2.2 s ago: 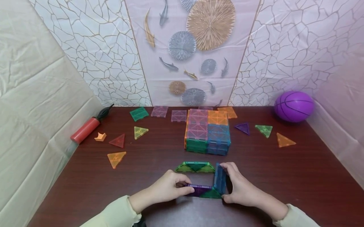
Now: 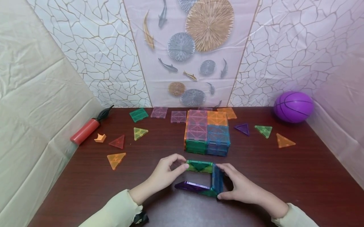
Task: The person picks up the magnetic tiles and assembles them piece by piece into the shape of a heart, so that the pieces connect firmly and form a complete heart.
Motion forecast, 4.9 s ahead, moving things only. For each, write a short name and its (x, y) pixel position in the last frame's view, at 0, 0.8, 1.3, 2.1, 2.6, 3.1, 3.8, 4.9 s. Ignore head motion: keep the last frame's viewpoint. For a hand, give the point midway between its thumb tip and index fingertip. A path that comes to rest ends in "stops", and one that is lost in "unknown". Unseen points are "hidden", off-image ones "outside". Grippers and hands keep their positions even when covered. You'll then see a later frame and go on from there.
pink square tile: (159, 112) (159, 112) (159, 112) (159, 112) (162, 115) (162, 125) (166, 139) (166, 145)
left hand: (192, 164) (193, 187) (189, 162) (168, 116) (170, 122) (170, 133) (172, 144) (170, 145)

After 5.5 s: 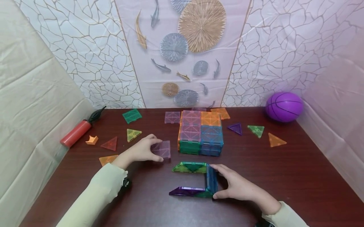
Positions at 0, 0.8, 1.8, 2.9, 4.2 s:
pink square tile: (162, 149) (192, 170) (195, 175) stops
green square tile: (132, 116) (132, 116) (132, 116) (132, 115) (160, 134)
left hand: (167, 150) (196, 170) (201, 171) (144, 118) (167, 136)

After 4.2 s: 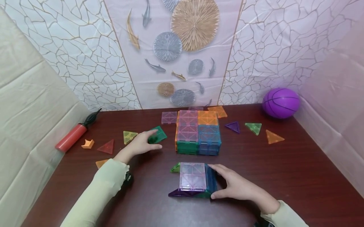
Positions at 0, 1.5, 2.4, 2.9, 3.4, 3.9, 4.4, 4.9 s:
green trapezoid tile panel: (176, 168) (176, 168) hidden hidden hidden hidden hidden (192, 161)
green square tile: (157, 135) (163, 165) (173, 178) (173, 179) (172, 177) (172, 174) stops
left hand: (164, 136) (171, 163) (180, 175) (181, 176) (181, 174) (181, 171) (183, 165) (182, 164)

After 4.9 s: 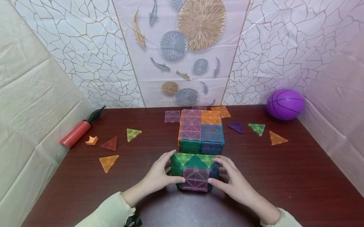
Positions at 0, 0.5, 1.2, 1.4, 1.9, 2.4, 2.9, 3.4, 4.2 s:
green trapezoid tile panel: (195, 160) (198, 162) (199, 154) (200, 153) (200, 150) (201, 151) (205, 154) (220, 159) (225, 159)
pink square tile: (196, 179) (198, 179) (199, 171) (200, 169) (201, 167) (201, 167) (207, 171) (226, 174) (231, 175)
green square tile: (177, 171) (180, 167) (181, 160) (182, 158) (183, 157) (183, 156) (187, 160) (204, 168) (209, 170)
multicolored magnetic tile box: (201, 131) (201, 131) (201, 131) (201, 131) (201, 131) (201, 127) (205, 129) (211, 133) (214, 134)
left hand: (185, 163) (188, 161) (188, 154) (189, 153) (188, 148) (188, 144) (193, 148) (207, 155) (194, 159)
right hand: (212, 168) (217, 163) (219, 156) (219, 155) (221, 152) (224, 138) (227, 139) (237, 140) (250, 137)

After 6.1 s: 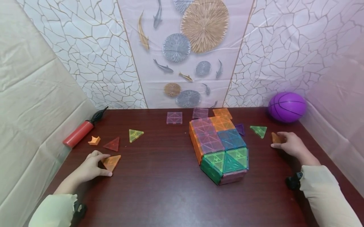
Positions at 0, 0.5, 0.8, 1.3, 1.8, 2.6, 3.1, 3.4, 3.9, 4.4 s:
orange triangle tile: (111, 163) (110, 162) (116, 161) (135, 152) (160, 145) (188, 154) (192, 158) (192, 160) (192, 162) (196, 160)
orange triangle tile: (277, 139) (278, 138) (278, 137) (269, 135) (248, 129) (211, 155) (204, 160) (204, 163) (203, 167) (208, 165)
left hand: (117, 165) (115, 164) (117, 163) (136, 152) (162, 144) (190, 152) (195, 156) (196, 158) (194, 159) (147, 140)
right hand: (276, 139) (276, 138) (276, 138) (272, 129) (251, 123) (213, 148) (208, 152) (206, 155) (204, 160) (210, 158)

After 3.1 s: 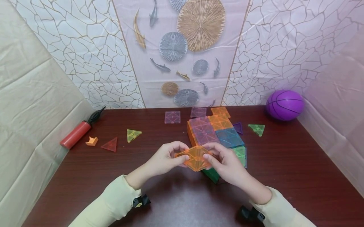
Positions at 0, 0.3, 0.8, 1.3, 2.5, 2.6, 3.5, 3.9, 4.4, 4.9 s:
red triangle tile: (111, 145) (111, 145) (111, 145) (111, 145) (112, 143) (112, 143) (124, 146) (148, 148) (173, 160) (178, 164)
left hand: (193, 155) (194, 157) (192, 158) (145, 140) (120, 143) (120, 143) (129, 142) (154, 145) (176, 158) (183, 162)
right hand: (206, 151) (204, 154) (202, 159) (208, 157) (209, 158) (209, 158) (210, 155) (209, 155) (207, 157) (204, 159)

